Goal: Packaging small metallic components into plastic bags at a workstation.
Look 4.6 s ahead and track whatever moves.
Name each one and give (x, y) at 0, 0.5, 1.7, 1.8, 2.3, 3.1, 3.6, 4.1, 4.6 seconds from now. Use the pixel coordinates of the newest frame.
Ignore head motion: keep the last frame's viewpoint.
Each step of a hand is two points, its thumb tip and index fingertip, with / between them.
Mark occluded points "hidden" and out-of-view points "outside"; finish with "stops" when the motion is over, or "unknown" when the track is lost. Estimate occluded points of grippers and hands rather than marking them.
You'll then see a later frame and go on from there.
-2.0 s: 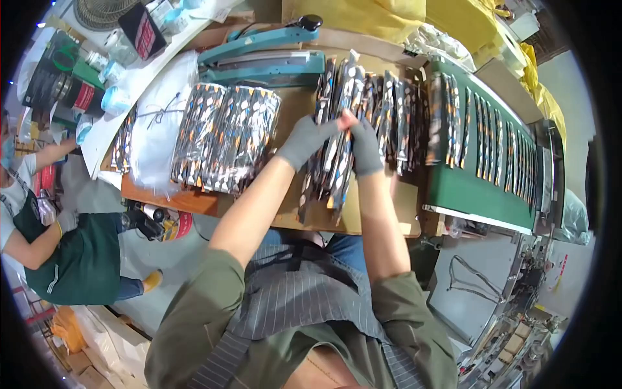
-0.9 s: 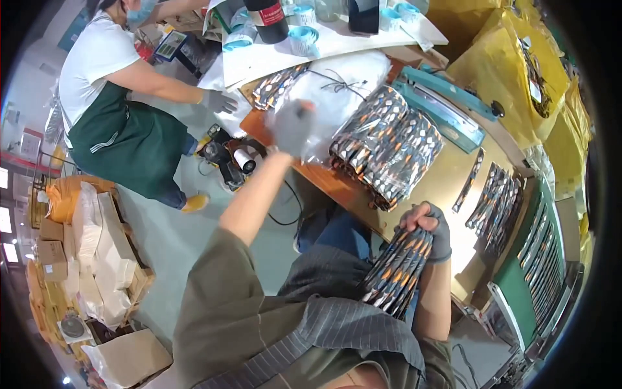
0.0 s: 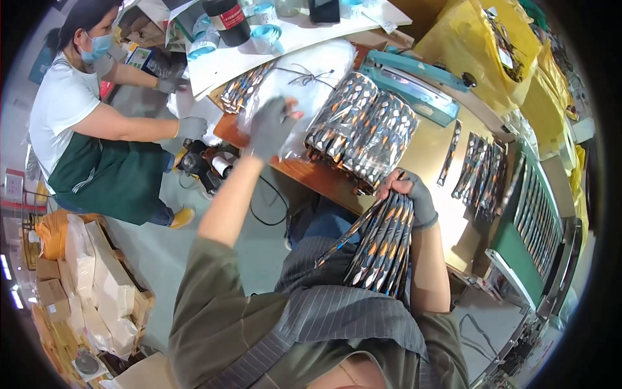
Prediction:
bundle of patterned stick packets: (384, 241) (392, 245) (434, 233) (466, 178) (463, 193) (402, 153) (395, 136) (425, 146) (425, 146)
clear plastic bag: (280, 119) (326, 113) (434, 238) (465, 188) (466, 190) (404, 149) (396, 134) (425, 146) (425, 146)
teal heat sealer: (413, 86) (413, 86) (413, 86) (413, 86) (413, 86) (414, 77) (397, 79) (404, 78) (404, 78)
bundle of patterned stick packets: (482, 175) (482, 175) (482, 175) (482, 175) (482, 175) (482, 175) (482, 175) (484, 173) (470, 176)
left hand: (301, 123)/(296, 122) (385, 164)/(383, 159) (455, 196)/(454, 184) (464, 160)/(455, 153) (480, 157)/(477, 144) (417, 125)/(408, 125) (415, 109)/(391, 108) (453, 143)/(443, 130) (478, 154)/(463, 166)
right hand: (398, 183)/(389, 185) (419, 198)/(404, 166) (475, 233)/(482, 231) (503, 214)/(506, 210) (510, 196)/(512, 193) (456, 65)/(465, 74) (446, 87)/(449, 89) (478, 121)/(495, 126) (475, 162)/(470, 167)

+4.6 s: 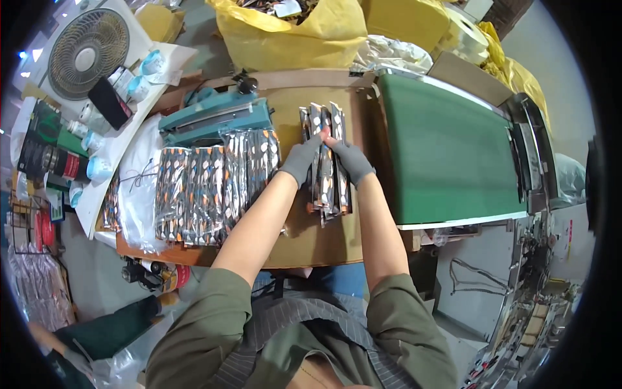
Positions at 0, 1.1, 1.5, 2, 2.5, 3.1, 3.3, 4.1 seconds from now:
teal heat sealer: (216, 117) (216, 117) (216, 117) (216, 117) (216, 117) (216, 117) (216, 117) (195, 108)
bundle of patterned stick packets: (327, 160) (242, 304) (245, 289) (287, 301) (324, 287) (356, 228) (313, 252) (211, 183)
clear plastic bag: hidden (125, 214) (178, 205) (255, 213) (300, 265) (339, 207) (293, 230) (211, 180)
left hand: (321, 132)/(323, 150) (150, 213)/(147, 211) (183, 223)/(184, 213) (267, 265)/(258, 260) (301, 234)/(287, 231) (292, 176)/(297, 166) (279, 228)/(292, 209) (192, 149)/(191, 148)
right hand: (329, 139)/(334, 144) (225, 252)/(220, 246) (218, 239)/(210, 225) (276, 232)/(258, 219) (346, 261)/(356, 255) (407, 198)/(410, 191) (358, 259)/(425, 229) (217, 81)/(224, 74)

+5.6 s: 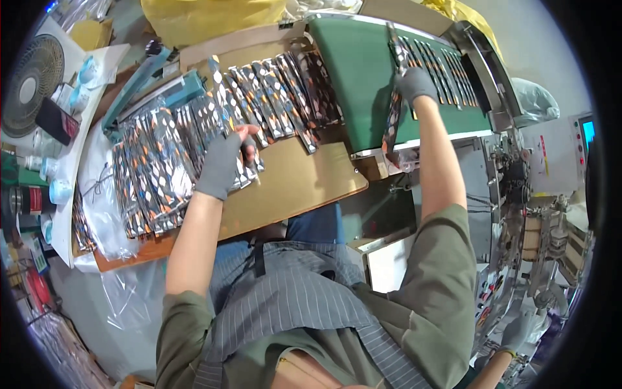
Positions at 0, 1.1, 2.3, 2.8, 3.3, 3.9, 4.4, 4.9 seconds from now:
small bunch of patterned stick packets: (229, 112) (172, 182) (234, 135) (221, 140) (251, 118) (233, 140) (239, 132) (215, 137)
left hand: (245, 130)/(257, 134) (186, 190)/(193, 190) (251, 141)/(251, 146) (232, 146)/(232, 149) (257, 138)/(246, 142) (234, 150)/(240, 151) (254, 137)/(253, 141) (220, 138)/(227, 151)
right hand: (399, 77)/(405, 73) (268, 102)/(270, 105) (277, 106)/(278, 111) (281, 106)/(285, 115) (294, 117)/(288, 121) (295, 125)/(309, 115) (258, 114)/(263, 118) (295, 103)/(293, 103)

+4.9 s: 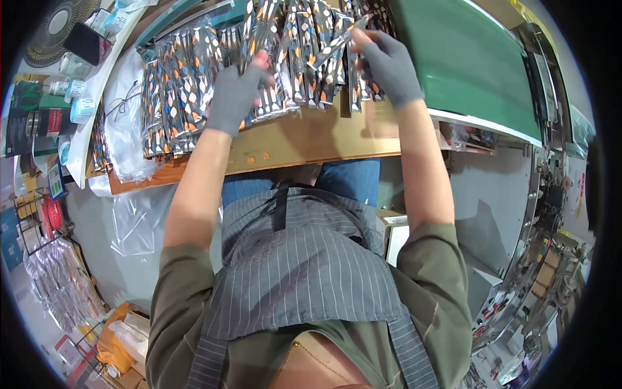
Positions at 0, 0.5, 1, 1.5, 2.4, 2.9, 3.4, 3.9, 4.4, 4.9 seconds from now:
small bunch of patterned stick packets: (258, 44) (288, 150) (70, 137) hidden hidden hidden hidden (72, 157) stops
bundle of patterned stick packets: (321, 53) (321, 53) (321, 53) (332, 49) (319, 73) (339, 69) (330, 113) (317, 132) (300, 153) (307, 213)
left hand: (264, 57)/(270, 74) (281, 196)/(284, 208) (79, 158)/(80, 161) (75, 125)/(64, 123) (323, 45)/(309, 60) (336, 110)/(315, 30) (330, 140)/(331, 87) (270, 81)/(286, 73) (266, 80)/(294, 75) (270, 164)/(280, 160)
right hand: (356, 34)/(353, 38) (296, 144)/(294, 153) (369, 112)/(364, 105) (341, 28)/(395, 15) (322, 46)/(319, 45) (346, 97)/(368, 18) (310, 144)/(333, 74) (279, 63)/(259, 68) (287, 73)/(275, 71) (272, 130)/(268, 135)

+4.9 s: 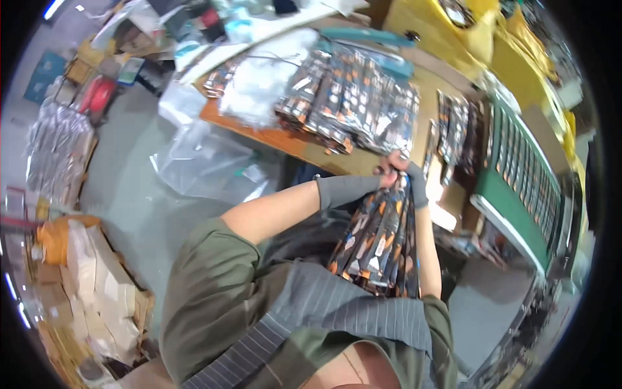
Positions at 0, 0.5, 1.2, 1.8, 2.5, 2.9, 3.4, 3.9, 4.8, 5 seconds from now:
bundle of patterned stick packets: (381, 233) (364, 201) (393, 220) (409, 239) (395, 97) (399, 109) (403, 119) (417, 110) (385, 113) (384, 104)
clear plastic bag: hidden (263, 82) (388, 110) (431, 138) (397, 135) (399, 148) (401, 154) (397, 137) (384, 104) (383, 93)
patterned stick packet: hidden hidden hidden hidden hidden hidden hidden hidden (414, 67) (346, 78)
left hand: (393, 178)/(391, 182) (269, 79)/(268, 82) (389, 95)/(383, 101) (427, 200)/(408, 195) (387, 97)/(400, 86) (383, 102)/(395, 98) (387, 100)/(395, 101) (404, 73)/(406, 81) (384, 113)/(381, 99) (338, 71)/(356, 83)
right hand: (397, 159)/(390, 162) (377, 125)/(372, 128) (426, 137)/(412, 111) (450, 182)/(430, 167) (473, 111)/(462, 109) (420, 96)/(424, 89) (418, 110)/(419, 100) (425, 99)/(430, 90) (445, 118)/(448, 106) (368, 125)/(364, 107)

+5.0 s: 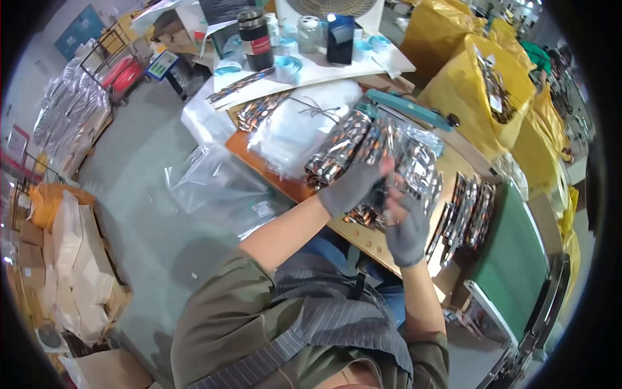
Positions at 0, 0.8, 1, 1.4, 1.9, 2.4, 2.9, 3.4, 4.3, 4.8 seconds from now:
bundle of patterned stick packets: (413, 177) (413, 177) (413, 177) (413, 177) (406, 192) (411, 208) (432, 201) stops
clear plastic bag: (415, 167) (415, 167) (415, 167) (415, 167) (412, 166) (416, 177) (422, 199) stops
few patterned stick packets: hidden (274, 103) (296, 103) (443, 209) (411, 188) hidden hidden hidden hidden hidden
bundle of patterned stick packets: (468, 214) (468, 214) (468, 214) (468, 214) (468, 214) (468, 214) (453, 215) (457, 207) (453, 204) (483, 196)
left hand: (381, 150)/(392, 163) (266, 114)/(262, 107) (277, 127)/(275, 125) (388, 248)/(386, 242) (402, 209)/(395, 207) (412, 201)/(409, 199) (450, 198)/(433, 207) (463, 197)/(452, 200) (462, 193)/(437, 188) (469, 213)/(469, 188)
right hand: (396, 211)/(398, 198) (427, 227)/(433, 215) (426, 231)/(431, 220) (417, 221)/(415, 218) (416, 187)/(417, 193) (410, 218)/(414, 214) (469, 193)/(481, 206) (466, 201)/(458, 195) (456, 193)/(454, 197) (474, 203)/(481, 189)

